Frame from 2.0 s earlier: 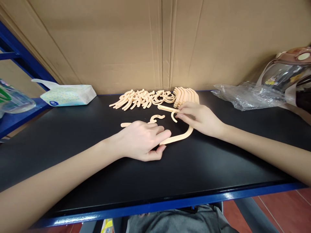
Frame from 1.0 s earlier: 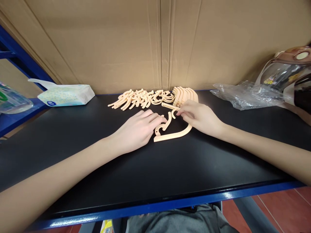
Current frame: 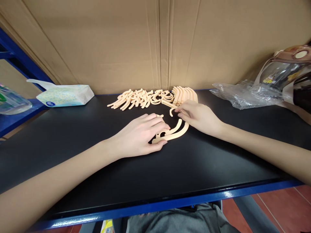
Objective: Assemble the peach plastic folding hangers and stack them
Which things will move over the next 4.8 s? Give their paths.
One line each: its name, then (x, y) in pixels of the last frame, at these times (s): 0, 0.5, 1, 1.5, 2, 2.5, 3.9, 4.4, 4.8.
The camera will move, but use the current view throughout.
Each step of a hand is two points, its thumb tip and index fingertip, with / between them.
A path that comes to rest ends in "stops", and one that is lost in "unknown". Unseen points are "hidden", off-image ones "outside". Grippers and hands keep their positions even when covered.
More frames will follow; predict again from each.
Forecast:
peach plastic folding hanger: (176, 124) (174, 124) (173, 126) (173, 129) (165, 139) (164, 143) (150, 128) (151, 128) (154, 128)
small peach hanger clip: (160, 116) (160, 116) (160, 116) (160, 116) (160, 116) (160, 116) (171, 122) (178, 123) (174, 119)
left hand: (165, 140)/(167, 133) (162, 136)/(169, 132) (161, 130)/(165, 122) (160, 125)/(158, 119) (164, 131)/(158, 125) (164, 139)/(170, 134) (150, 123)/(149, 127) (153, 123)/(155, 122) (163, 135)/(162, 132)
right hand: (182, 114)/(176, 114) (180, 118)/(179, 115) (180, 123)/(173, 119) (174, 130)/(170, 126) (173, 143)/(169, 133) (174, 122)/(163, 117) (176, 131)/(174, 133) (181, 125)/(182, 126) (175, 121)/(176, 123)

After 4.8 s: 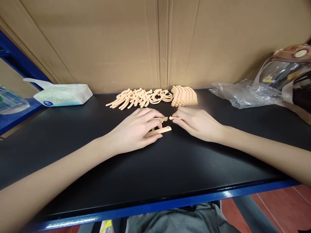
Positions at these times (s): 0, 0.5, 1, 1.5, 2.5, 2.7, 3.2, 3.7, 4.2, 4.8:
peach plastic folding hanger: (153, 128) (151, 128) (146, 128) (152, 131) (154, 125) (154, 126) (152, 128) (158, 125) (161, 127) (161, 128)
small peach hanger clip: (173, 118) (176, 129) (176, 133) (172, 118) (173, 120) (177, 121) (177, 124) (178, 124) (177, 126) (178, 129)
left hand: (162, 135)/(161, 132) (154, 124)/(158, 120) (145, 117)/(146, 117) (162, 140)/(158, 136) (165, 131)/(155, 133) (164, 132)/(156, 132) (164, 134)/(163, 123) (165, 133)/(159, 138) (164, 135)/(160, 139) (165, 136)/(162, 139)
right hand: (175, 120)/(175, 123) (173, 137)/(173, 131) (173, 138)/(173, 135) (176, 121)/(173, 122) (173, 122)/(177, 127) (171, 127)/(176, 128) (171, 128)/(178, 132) (172, 128)/(179, 131) (174, 130)/(178, 129) (175, 131)/(183, 127)

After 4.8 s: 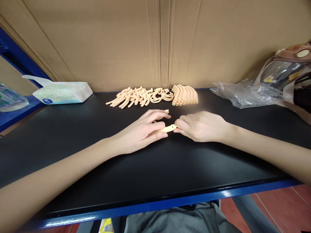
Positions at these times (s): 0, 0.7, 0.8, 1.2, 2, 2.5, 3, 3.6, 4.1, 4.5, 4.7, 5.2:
peach plastic folding hanger: (161, 127) (163, 128) (159, 129) (151, 129) (151, 129) (151, 130) (153, 130) (158, 129) (161, 132) (169, 131) (167, 130) (165, 119)
small peach hanger clip: (179, 128) (180, 132) (180, 132) (181, 132) (177, 121) (164, 129) (160, 133) hidden hidden hidden hidden hidden
left hand: (166, 135)/(162, 138) (166, 136)/(163, 139) (166, 135)/(163, 137) (155, 122)/(156, 120) (148, 117)/(147, 118) (145, 113)/(144, 114) (147, 116)/(144, 114) (151, 120)/(149, 116) (146, 122)/(158, 116) (154, 133)/(167, 117) (161, 139)/(167, 116) (161, 131)/(163, 111)
right hand: (176, 130)/(184, 127) (174, 132)/(182, 129) (173, 137)/(181, 131) (181, 132)/(181, 135) (175, 131)/(175, 126) (176, 144)/(170, 142) (185, 142)/(167, 143) (182, 127)/(169, 129) (179, 124)/(170, 123) (173, 131)/(167, 123) (172, 134)/(166, 125) (174, 117)/(183, 123)

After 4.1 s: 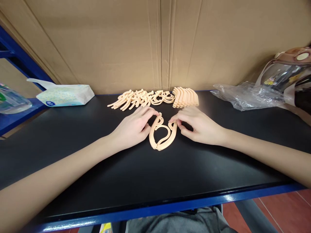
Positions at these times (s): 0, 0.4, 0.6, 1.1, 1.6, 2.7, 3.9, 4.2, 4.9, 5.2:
peach plastic folding hanger: (162, 134) (170, 134) (168, 132) (167, 122) (167, 123) (167, 123) (133, 120) (133, 120) (128, 119) (128, 118)
left hand: (147, 124)/(159, 118) (155, 135)/(168, 119) (162, 141)/(168, 118) (162, 133)/(164, 114) (162, 134)/(165, 112) (161, 136)/(161, 118) (130, 130)/(131, 113) (133, 127)/(134, 113) (125, 125)/(131, 113) (125, 124)/(130, 113)
right hand: (180, 126)/(171, 125) (174, 133)/(168, 125) (173, 137)/(167, 127) (175, 119)/(184, 126) (177, 118)/(179, 125) (177, 119)/(179, 125) (177, 116)/(176, 121) (177, 117)/(176, 122) stops

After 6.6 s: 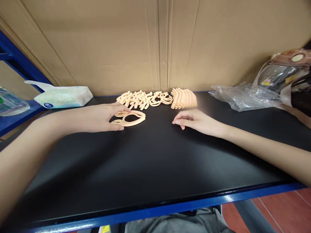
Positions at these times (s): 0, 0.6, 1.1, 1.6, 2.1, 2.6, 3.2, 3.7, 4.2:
pair of curved peach hanger arms: hidden (193, 98) (193, 98) (193, 98) (194, 95) (194, 91) (170, 128) (168, 133) (169, 137)
left hand: (126, 127)/(134, 113) (165, 145)/(173, 133) (164, 144)/(171, 133) (164, 144)/(171, 133) (163, 143)/(171, 133) (164, 143)/(171, 132) (164, 132)/(158, 122) (158, 137)/(147, 137) (157, 144)/(147, 143)
right hand: (175, 122)/(174, 126) (173, 122)/(173, 126) (187, 87)/(194, 79) (177, 94)/(191, 90) (187, 96)/(192, 96) (190, 90)/(194, 92) (172, 132)/(171, 131) (177, 136)/(173, 134) (177, 140)/(177, 137)

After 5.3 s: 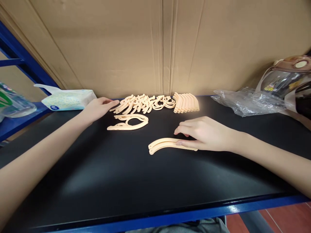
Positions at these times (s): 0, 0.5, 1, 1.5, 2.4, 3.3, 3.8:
small peach hanger clip: (118, 106) (120, 106) (119, 107) (126, 90) (168, 127) stops
left hand: (119, 101)/(114, 105) (122, 106)/(118, 110) (120, 107)/(118, 109) (123, 98)/(123, 99) (159, 131)/(159, 133) (158, 132)/(159, 131) (160, 132)/(161, 131)
right hand: (177, 143)/(179, 138) (176, 144)/(176, 140) (176, 144)/(176, 140) (175, 141)/(177, 137) (174, 125)/(174, 124) (175, 127)/(175, 128) (173, 128)/(175, 128)

